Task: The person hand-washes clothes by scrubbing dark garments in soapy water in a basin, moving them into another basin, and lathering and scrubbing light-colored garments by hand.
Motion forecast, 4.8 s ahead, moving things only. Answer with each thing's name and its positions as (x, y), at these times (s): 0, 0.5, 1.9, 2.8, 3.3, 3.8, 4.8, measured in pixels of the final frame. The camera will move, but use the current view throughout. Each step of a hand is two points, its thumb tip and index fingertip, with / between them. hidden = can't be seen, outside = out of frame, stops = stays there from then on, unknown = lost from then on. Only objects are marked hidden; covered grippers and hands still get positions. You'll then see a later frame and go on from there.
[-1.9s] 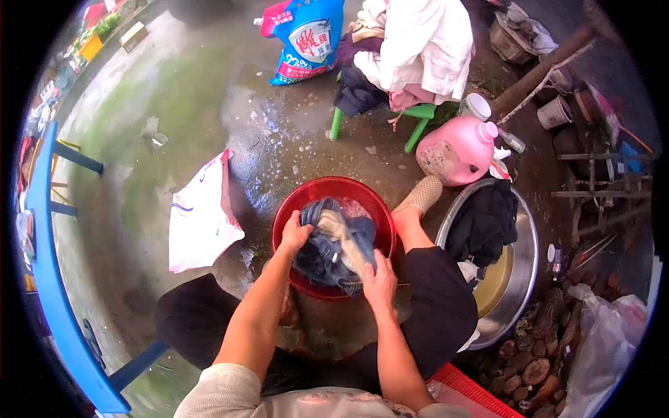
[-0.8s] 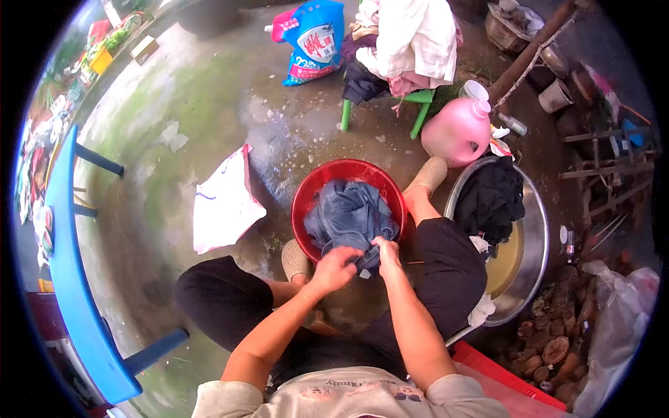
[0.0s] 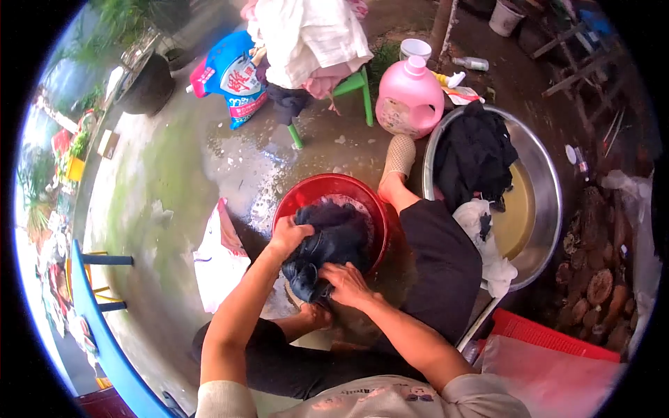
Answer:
blue denim jeans: (326, 251) (284, 247) (318, 224) (323, 227) (320, 235) (331, 240) (319, 222)
left hand: (312, 232)/(313, 226) (252, 255)/(249, 219) (322, 232)/(318, 235) (304, 211)/(315, 223) (318, 241)/(307, 237) (320, 209)/(314, 215) (321, 237)/(312, 233)
right hand: (334, 289)/(321, 276) (347, 221)/(354, 208) (331, 233)/(332, 224) (336, 208)/(336, 202) (330, 227)/(338, 209) (326, 204)/(337, 206) (324, 228)/(327, 219)

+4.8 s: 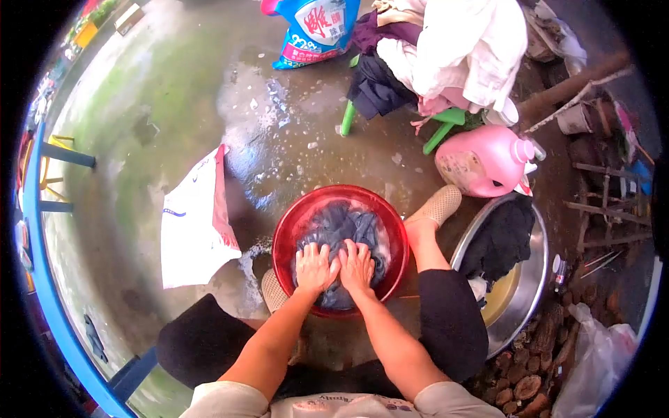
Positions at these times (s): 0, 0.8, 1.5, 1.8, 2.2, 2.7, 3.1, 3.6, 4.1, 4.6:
blue denim jeans: (339, 242) (339, 270) (342, 262) (341, 243) (337, 266) (354, 304) (342, 267) (346, 262) (336, 271) (378, 345)
left hand: (336, 260)/(325, 250) (324, 282)/(312, 263) (309, 283)/(306, 282) (343, 300)/(336, 271) (295, 290)/(284, 271) (306, 292)/(296, 264) (327, 249)/(318, 224) (349, 232)/(345, 218) (293, 257)/(293, 241) (332, 288)/(297, 256)
right hand: (342, 252)/(349, 242) (373, 260)/(368, 257) (372, 256)/(382, 243) (353, 270)/(370, 253) (366, 284)/(372, 272) (372, 393)/(403, 377) (360, 279)/(374, 254) (353, 249)/(358, 244) (339, 272)/(351, 252) unknown

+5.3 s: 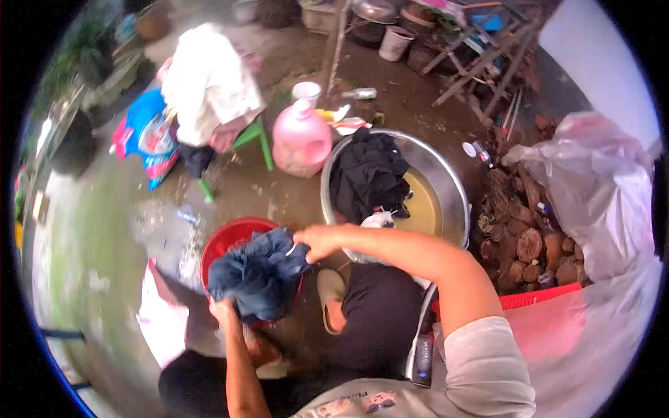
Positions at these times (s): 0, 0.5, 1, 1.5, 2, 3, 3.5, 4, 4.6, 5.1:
blue denim jeans: (259, 274) (244, 270) (190, 234) (239, 174) (371, 146) (378, 193) stops
white garment with dark trim: (376, 224) (376, 224) (376, 224) (376, 224) (376, 224) (360, 246) (260, 253) (235, 258) (253, 275) (258, 271)
left hand: (227, 295)/(221, 287) (204, 270)/(190, 254) (176, 242)/(141, 208) (246, 179)/(242, 144) (381, 118)/(380, 102) (317, 212)/(324, 223) (213, 215)/(231, 210) (196, 248)/(199, 236) (231, 289)/(224, 268) (241, 259)/(240, 255)
right hand: (309, 261)/(297, 244) (303, 291)/(291, 251) (233, 291)/(215, 245) (260, 260)/(254, 224) (373, 181)/(381, 171) (356, 230)/(360, 209) (257, 233)/(246, 183) (267, 231)/(262, 228) (253, 268)/(255, 243) (258, 259)/(255, 256)

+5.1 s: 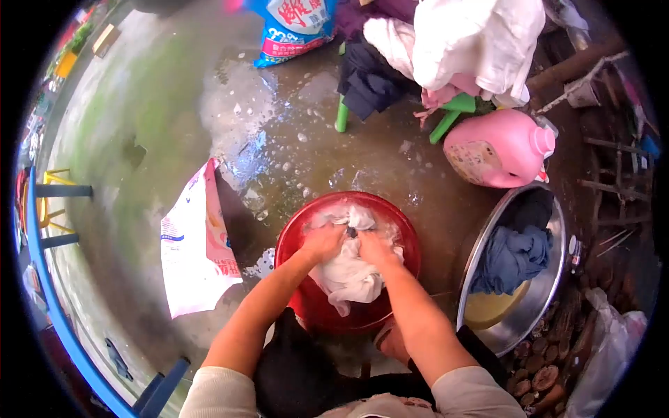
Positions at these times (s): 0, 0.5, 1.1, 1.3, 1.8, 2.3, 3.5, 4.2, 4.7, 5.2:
white garment with dark trim: (350, 256) (342, 267) (344, 266) (345, 266) (347, 264) (351, 267) (346, 266) (336, 268) stops
white and pink detergent powder bag: (198, 246) (198, 246) (185, 250) (202, 238) (207, 238) (207, 236) (192, 251) (192, 251) (184, 245) (199, 243)
left hand: (344, 240)/(342, 230) (237, 326)/(236, 324) (211, 269)/(198, 257) (231, 259)/(231, 254) (210, 254)/(214, 253) (221, 247)/(227, 247) (293, 284)/(301, 277) (212, 298)/(210, 297) (215, 256)/(210, 247) (196, 243)/(195, 243)
right hand: (361, 245)/(357, 237) (362, 270)/(365, 242) (368, 266)/(367, 237) (368, 265)/(367, 237) (373, 265)/(370, 237) (375, 270)/(371, 239) (363, 259)/(365, 237) (329, 247)/(330, 239) (326, 229)/(334, 236) (327, 229)/(337, 236)

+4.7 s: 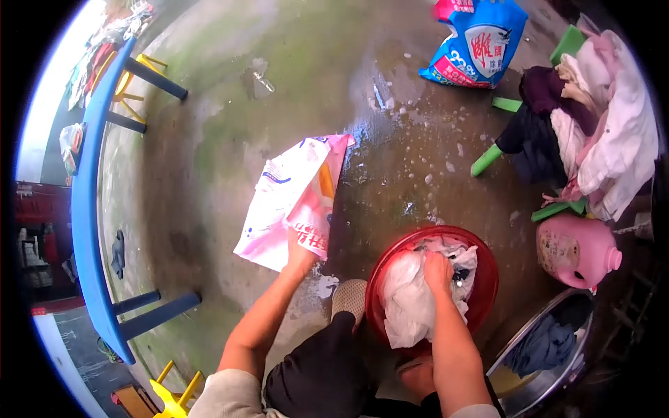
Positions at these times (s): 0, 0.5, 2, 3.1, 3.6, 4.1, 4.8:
white garment with dark trim: (423, 291) (425, 289) (425, 290) (430, 291) (448, 294) (431, 291) (443, 290)
left hand: (323, 228)/(320, 217) (288, 202)/(285, 200) (314, 224)/(313, 227) (439, 276)/(435, 264) (454, 252)/(449, 239) (433, 286)/(429, 272) (433, 286)/(430, 262)
right hand: (430, 253)/(431, 262) (429, 253)/(431, 263) (425, 251)/(429, 259) (438, 273)/(451, 267) (447, 288)/(451, 292) (439, 285)/(450, 277) (427, 313)/(436, 303)

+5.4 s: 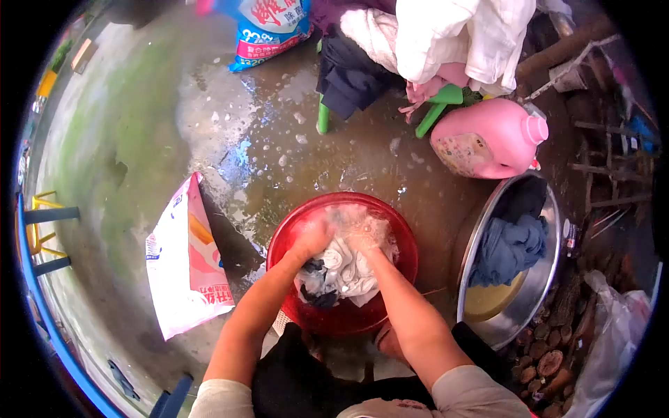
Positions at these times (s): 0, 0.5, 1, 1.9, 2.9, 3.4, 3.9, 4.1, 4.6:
white garment with dark trim: (345, 261) (333, 259) (343, 256) (337, 259) (345, 261) (337, 241) (345, 273) (342, 260) (340, 268)
left hand: (336, 226)/(330, 226) (353, 290)/(354, 275) (325, 229)/(328, 216) (333, 263)/(329, 241) (334, 286)/(329, 273) (316, 215)/(313, 205) (330, 288)/(336, 273) (325, 248)/(332, 238) (339, 233)/(342, 230)
right hand: (348, 226)/(352, 231) (366, 248)/(376, 227) (339, 237)/(346, 227) (349, 258)/(339, 243) (345, 272)/(351, 251) (332, 219)/(329, 212) (345, 278)/(350, 257) (340, 237)/(345, 225) (387, 250)/(392, 238)

